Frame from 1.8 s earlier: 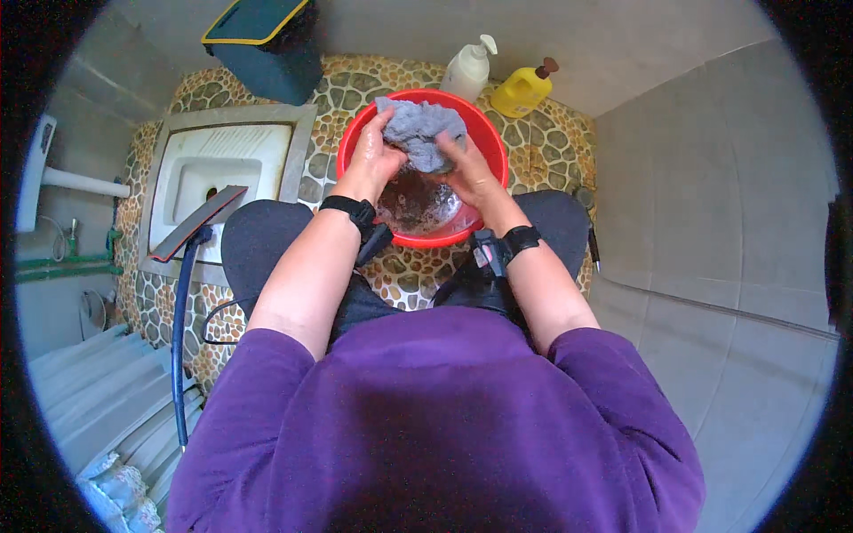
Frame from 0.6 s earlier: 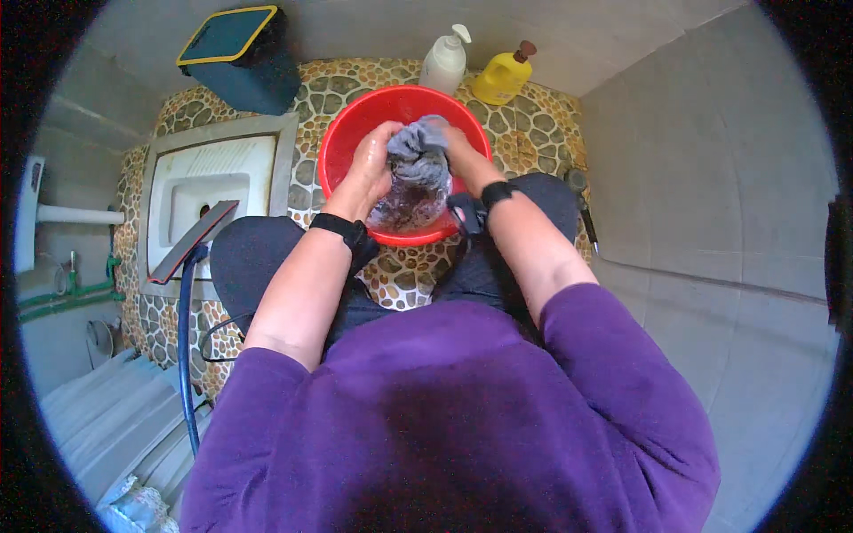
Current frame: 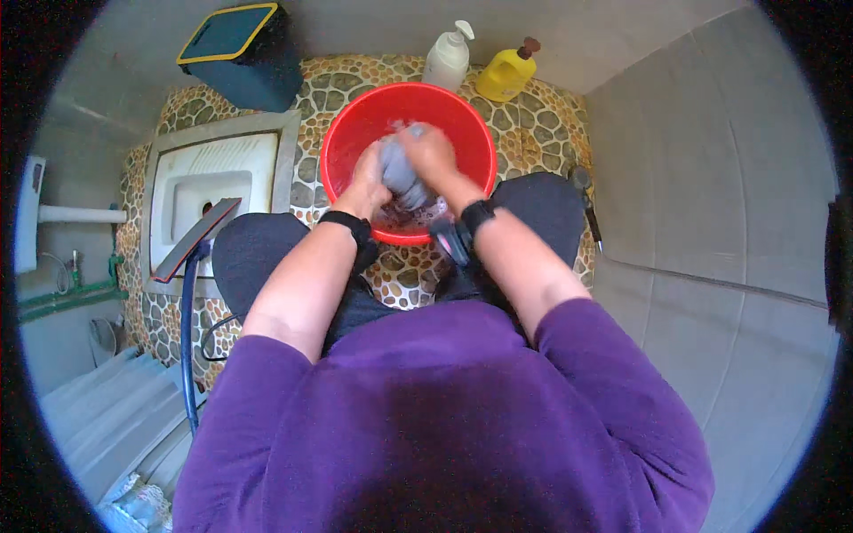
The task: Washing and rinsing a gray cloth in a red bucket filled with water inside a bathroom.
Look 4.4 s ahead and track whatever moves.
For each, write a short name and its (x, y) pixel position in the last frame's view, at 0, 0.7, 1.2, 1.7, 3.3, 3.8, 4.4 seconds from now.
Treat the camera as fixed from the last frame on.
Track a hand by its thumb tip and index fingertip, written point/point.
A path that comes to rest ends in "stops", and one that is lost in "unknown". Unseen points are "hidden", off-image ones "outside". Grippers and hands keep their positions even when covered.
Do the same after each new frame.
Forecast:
gray cloth: (399, 167) (424, 133) (364, 158) (380, 155) (402, 136) (385, 157) (421, 138)
left hand: (386, 138)/(405, 140) (376, 107)/(390, 110) (337, 137)/(358, 139) (352, 147)/(363, 151) (364, 121)/(389, 124) (363, 129)/(383, 134) (400, 149)/(393, 113)
right hand: (402, 139)/(411, 137) (439, 115)/(426, 123) (347, 173)/(370, 146) (347, 163)/(358, 151) (415, 134)/(414, 107) (385, 157)/(393, 144) (426, 109)/(414, 112)

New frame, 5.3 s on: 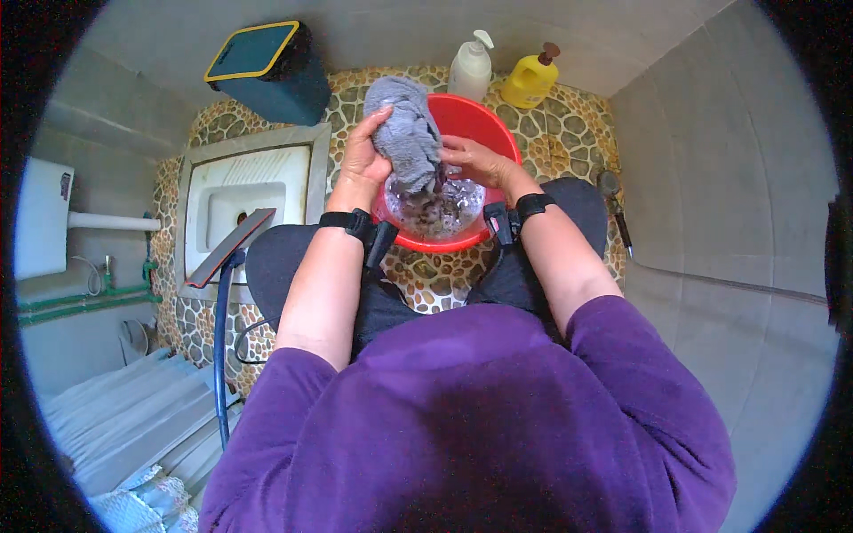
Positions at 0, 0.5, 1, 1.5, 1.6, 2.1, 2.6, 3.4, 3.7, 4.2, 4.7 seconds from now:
gray cloth: (407, 132) (408, 133) (392, 153) (412, 172) (442, 176) (435, 172) (461, 144) (440, 151) (451, 146) (456, 175) (454, 176)
left hand: (388, 109)/(399, 101) (374, 124)/(380, 116) (388, 143)/(408, 144) (409, 140)/(423, 143) (419, 133)/(435, 137) (420, 131)/(436, 132) (421, 120)/(443, 126) (411, 148)/(438, 156) (414, 135)/(442, 138) (426, 145)/(442, 147) (424, 140)/(441, 142)
right hand: (438, 153)/(425, 148) (463, 122)/(454, 124) (393, 164)/(404, 152) (434, 140)/(440, 137) (449, 141)/(450, 140) (447, 134)/(455, 136) (460, 131)/(454, 128) (478, 114)/(456, 107) (488, 117)/(468, 108) (440, 142)/(463, 134) (452, 139)/(475, 127)

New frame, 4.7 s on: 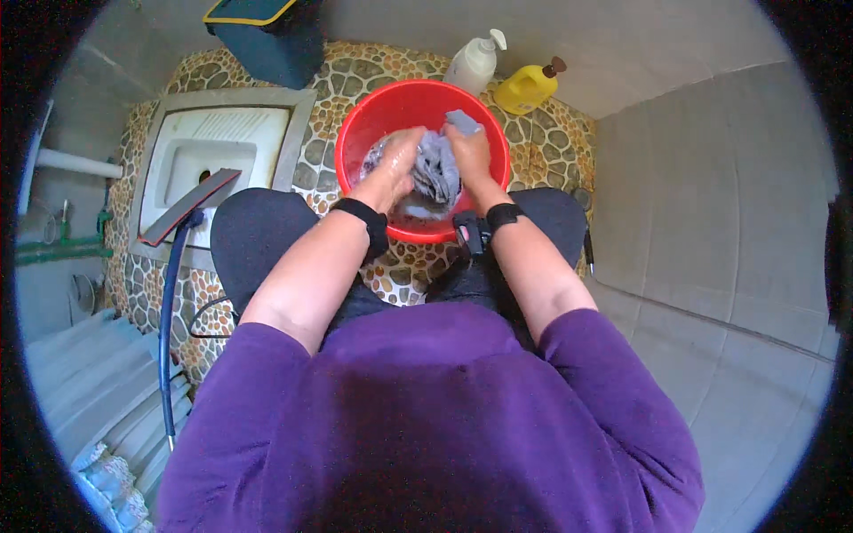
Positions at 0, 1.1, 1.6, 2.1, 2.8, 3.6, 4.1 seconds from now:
gray cloth: (435, 167) (436, 143) (428, 145) (432, 159) (417, 139) (428, 143) (395, 141)
left hand: (414, 124)/(429, 130) (393, 117)/(423, 138) (390, 98)/(406, 101) (421, 130)/(440, 138) (386, 101)/(400, 104) (412, 116)/(424, 116) (388, 127)/(402, 131)
right hand: (441, 128)/(464, 121) (480, 118)/(449, 112) (461, 130)/(451, 130) (429, 123)/(441, 119) (441, 125)/(426, 124) (443, 120)/(440, 123) (392, 149)/(408, 134)

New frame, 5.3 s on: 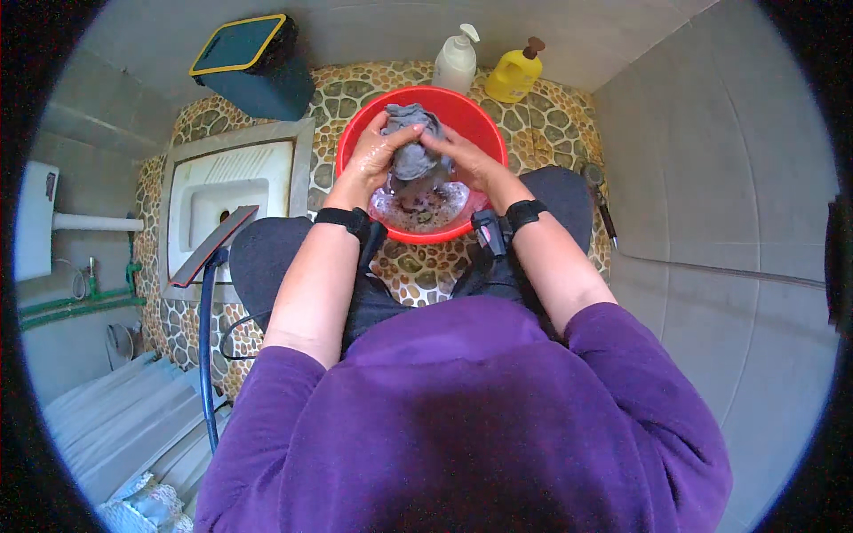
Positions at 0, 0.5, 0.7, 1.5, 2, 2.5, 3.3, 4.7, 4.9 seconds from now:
gray cloth: (412, 144) (408, 143) (388, 158) (404, 142) (398, 152) (411, 188) (403, 169) (409, 178) (432, 171)
left hand: (415, 124)/(408, 111) (375, 118)/(384, 117) (379, 138)/(395, 138) (359, 113)/(380, 106) (383, 151)/(390, 153) (402, 175)/(397, 177) (388, 155)/(405, 151) (405, 144)/(416, 147) (389, 151)/(398, 161)
right hand: (432, 131)/(426, 130) (424, 142)/(434, 119) (381, 162)/(391, 150) (435, 120)/(417, 135) (422, 150)/(416, 130) (430, 191)/(421, 187) (377, 163)/(387, 169) (427, 155)/(433, 153) (431, 167)/(432, 161)

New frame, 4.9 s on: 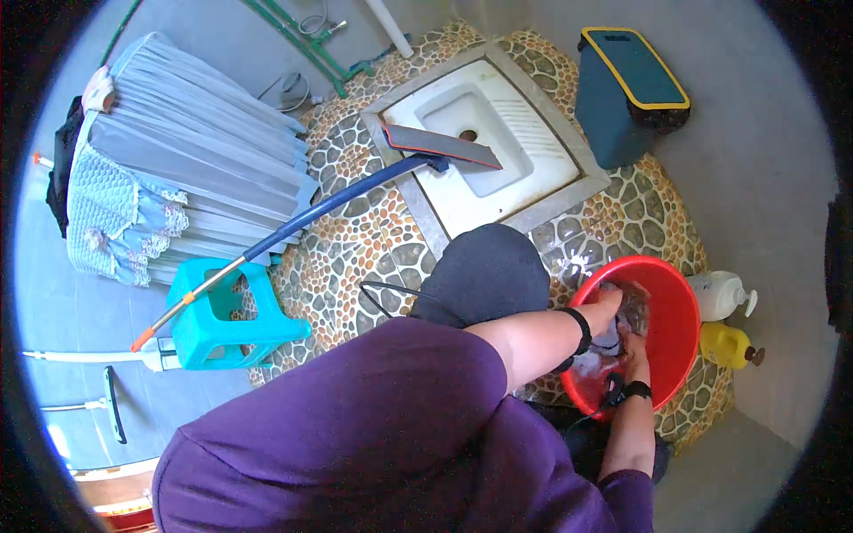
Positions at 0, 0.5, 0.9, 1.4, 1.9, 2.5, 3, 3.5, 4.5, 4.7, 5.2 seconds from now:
left hand: (618, 286)/(611, 295) (624, 285)/(633, 298) (642, 299)/(638, 305) (618, 278)/(634, 294) (637, 298)/(637, 306) (615, 291)/(626, 296) (631, 302)/(634, 306) (613, 278)/(629, 294) (633, 284)/(635, 298) (631, 290)/(632, 305) (646, 293)/(646, 300)
right hand: (618, 321)/(621, 316) (624, 308)/(624, 307) (633, 326)/(633, 318) (630, 326)/(625, 319) (633, 328)/(624, 328) (624, 317)/(623, 316) (627, 327)/(627, 328) (623, 319)/(622, 317) (650, 313)/(641, 314) (632, 301)/(628, 304) (654, 314)/(633, 314)

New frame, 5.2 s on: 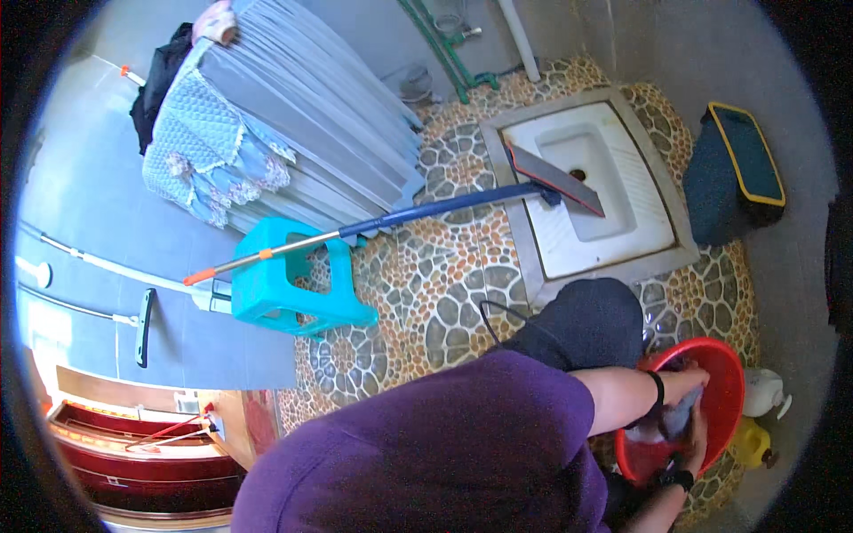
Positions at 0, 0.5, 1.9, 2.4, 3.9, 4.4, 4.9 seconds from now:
gray cloth: (678, 410) (669, 401) (677, 415) (682, 388) (673, 408) (658, 410) (684, 397)
left hand: (706, 376)/(703, 382) (692, 369)/(689, 384) (702, 385)/(695, 391) (692, 377)/(688, 379) (695, 367)/(695, 372) (689, 372)/(692, 379) (695, 375)/(696, 381)
right hand: (706, 397)/(688, 393) (687, 394)/(688, 390) (683, 399)/(679, 398) (690, 384)/(694, 378) (671, 409)/(667, 405) (680, 385)/(683, 381) (656, 406)/(658, 398)

